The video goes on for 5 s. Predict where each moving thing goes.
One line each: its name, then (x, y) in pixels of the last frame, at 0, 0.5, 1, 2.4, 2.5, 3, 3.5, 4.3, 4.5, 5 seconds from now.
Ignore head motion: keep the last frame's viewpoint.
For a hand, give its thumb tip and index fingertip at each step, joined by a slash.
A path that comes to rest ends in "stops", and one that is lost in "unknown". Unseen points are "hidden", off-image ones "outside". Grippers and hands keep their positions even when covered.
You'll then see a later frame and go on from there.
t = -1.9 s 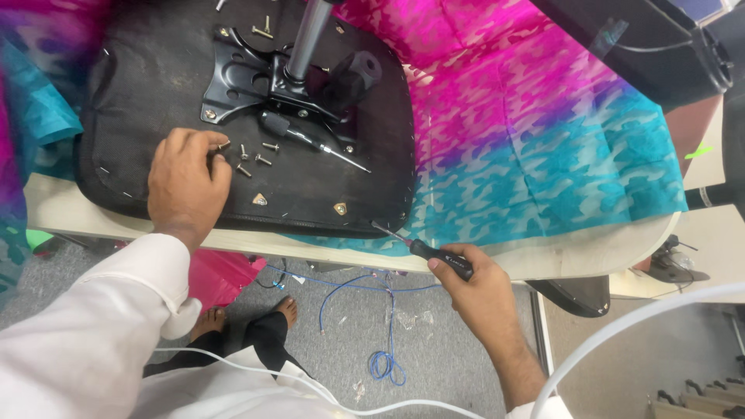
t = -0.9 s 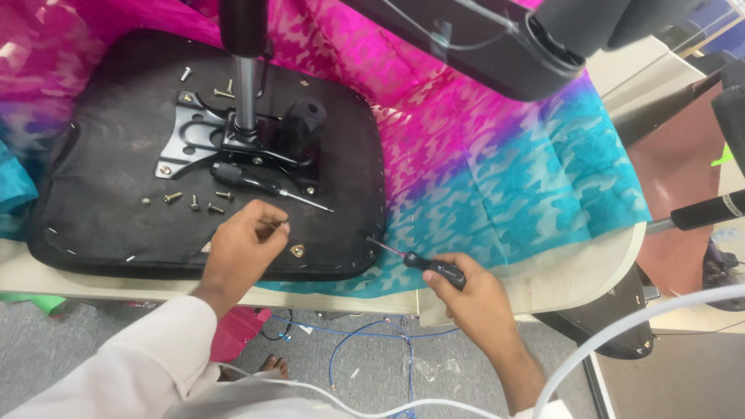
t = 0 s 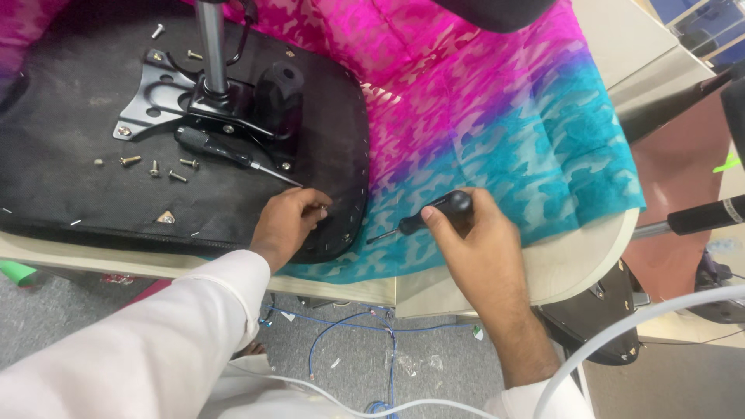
black-handled screwdriver: (419, 221) (416, 218) (417, 218) (396, 193) (396, 192) (399, 193) (405, 201) (383, 187) (384, 184) (377, 174)
small metal screw: (322, 208) (333, 209) hidden (348, 222) (348, 222) (348, 222) (352, 223) (344, 230) stops
left hand: (326, 213)/(328, 203) (332, 213)/(333, 204) (345, 226)/(352, 219) (350, 230)/(349, 221) (351, 230)/(349, 221) (349, 230)/(350, 221) (353, 231)/(349, 224) (344, 236)/(342, 228) (346, 235)/(344, 227) (348, 240)/(339, 233)
right hand: (426, 211)/(450, 201) (426, 212)/(445, 202) (421, 212)/(443, 200) (403, 176)/(425, 178) (403, 176)/(424, 178) (407, 178)/(433, 177) (416, 184)/(439, 192) (378, 187)/(407, 145) (376, 184)/(405, 142) (362, 173)/(385, 132)

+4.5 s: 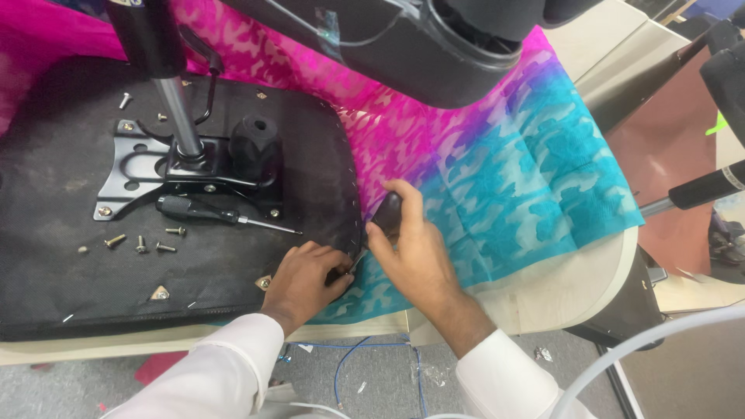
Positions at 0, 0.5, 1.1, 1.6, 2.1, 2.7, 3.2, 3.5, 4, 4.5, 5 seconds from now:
black-handled screwdriver: (378, 227) (369, 222) (358, 244) (361, 242) (363, 243) (364, 238) (365, 234) stops
right hand: (371, 228)/(391, 182) (354, 225)/(369, 181) (366, 255)/(356, 238) (364, 253)/(353, 230) (362, 246)/(358, 213) (363, 244)/(356, 219) (360, 243)/(358, 207) (362, 243)/(355, 208) (370, 243)/(364, 200) (363, 245)/(371, 207) (361, 241)/(360, 212)

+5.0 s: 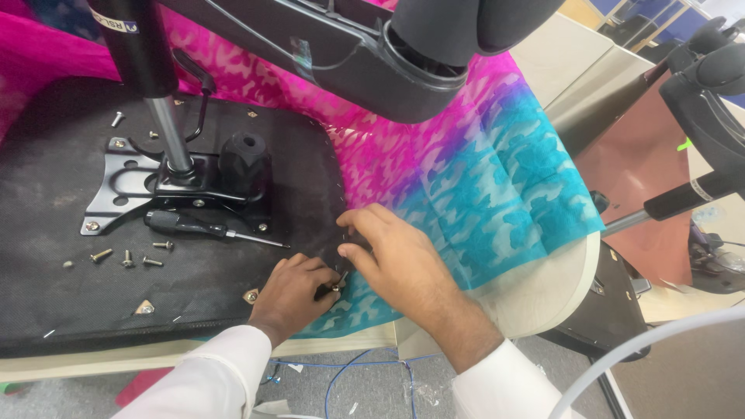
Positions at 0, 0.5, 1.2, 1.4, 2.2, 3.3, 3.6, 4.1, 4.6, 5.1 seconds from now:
right hand: (347, 249)/(346, 221) (347, 239)/(340, 197) (347, 250)/(349, 214) (347, 244)/(344, 201) (355, 245)/(344, 196) (351, 246)/(347, 197) (349, 243)/(347, 194) (344, 242)/(346, 208) (345, 244)/(340, 210) (353, 234)/(344, 193)

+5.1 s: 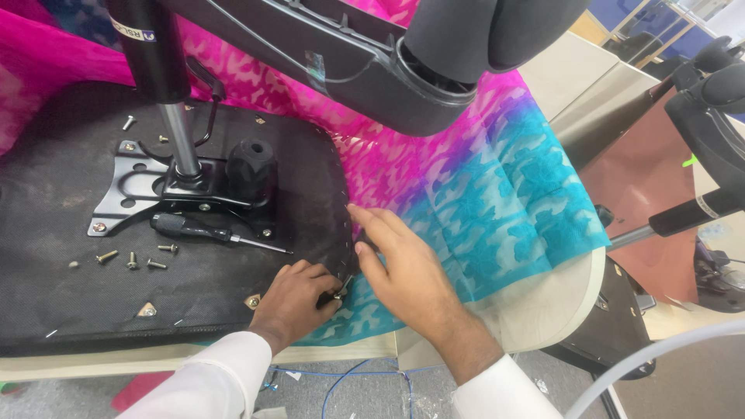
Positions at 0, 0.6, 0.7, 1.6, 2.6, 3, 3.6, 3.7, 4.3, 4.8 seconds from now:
right hand: (357, 241)/(348, 201) (360, 243)/(354, 200) (356, 250)/(354, 213) (354, 257)/(357, 210) (352, 262)/(357, 208) (358, 261)/(359, 203) stops

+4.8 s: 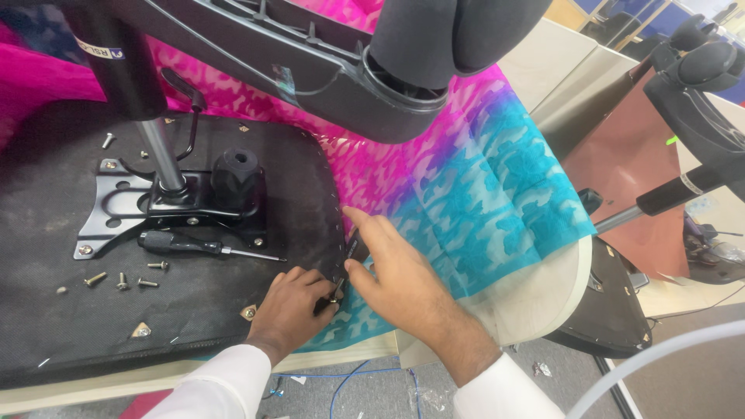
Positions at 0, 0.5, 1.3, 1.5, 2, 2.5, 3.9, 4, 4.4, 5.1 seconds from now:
right hand: (350, 266)/(347, 206) (351, 264)/(347, 205) (348, 264)/(350, 224) (349, 256)/(342, 210) (348, 262)/(350, 214) (349, 264)/(341, 214) (357, 254)/(352, 214) (356, 254)/(354, 214) (352, 254)/(348, 222) (358, 259)/(361, 226)

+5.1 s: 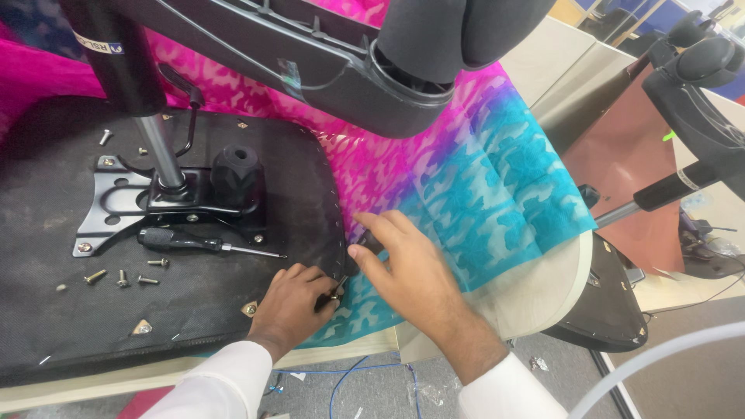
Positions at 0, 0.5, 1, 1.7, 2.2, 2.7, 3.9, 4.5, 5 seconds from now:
right hand: (361, 254)/(364, 221) (349, 262)/(353, 222) (355, 251)/(363, 217) (354, 249)/(344, 211) (352, 255)/(353, 216) (351, 261)/(352, 221) (353, 254)/(355, 209) stops

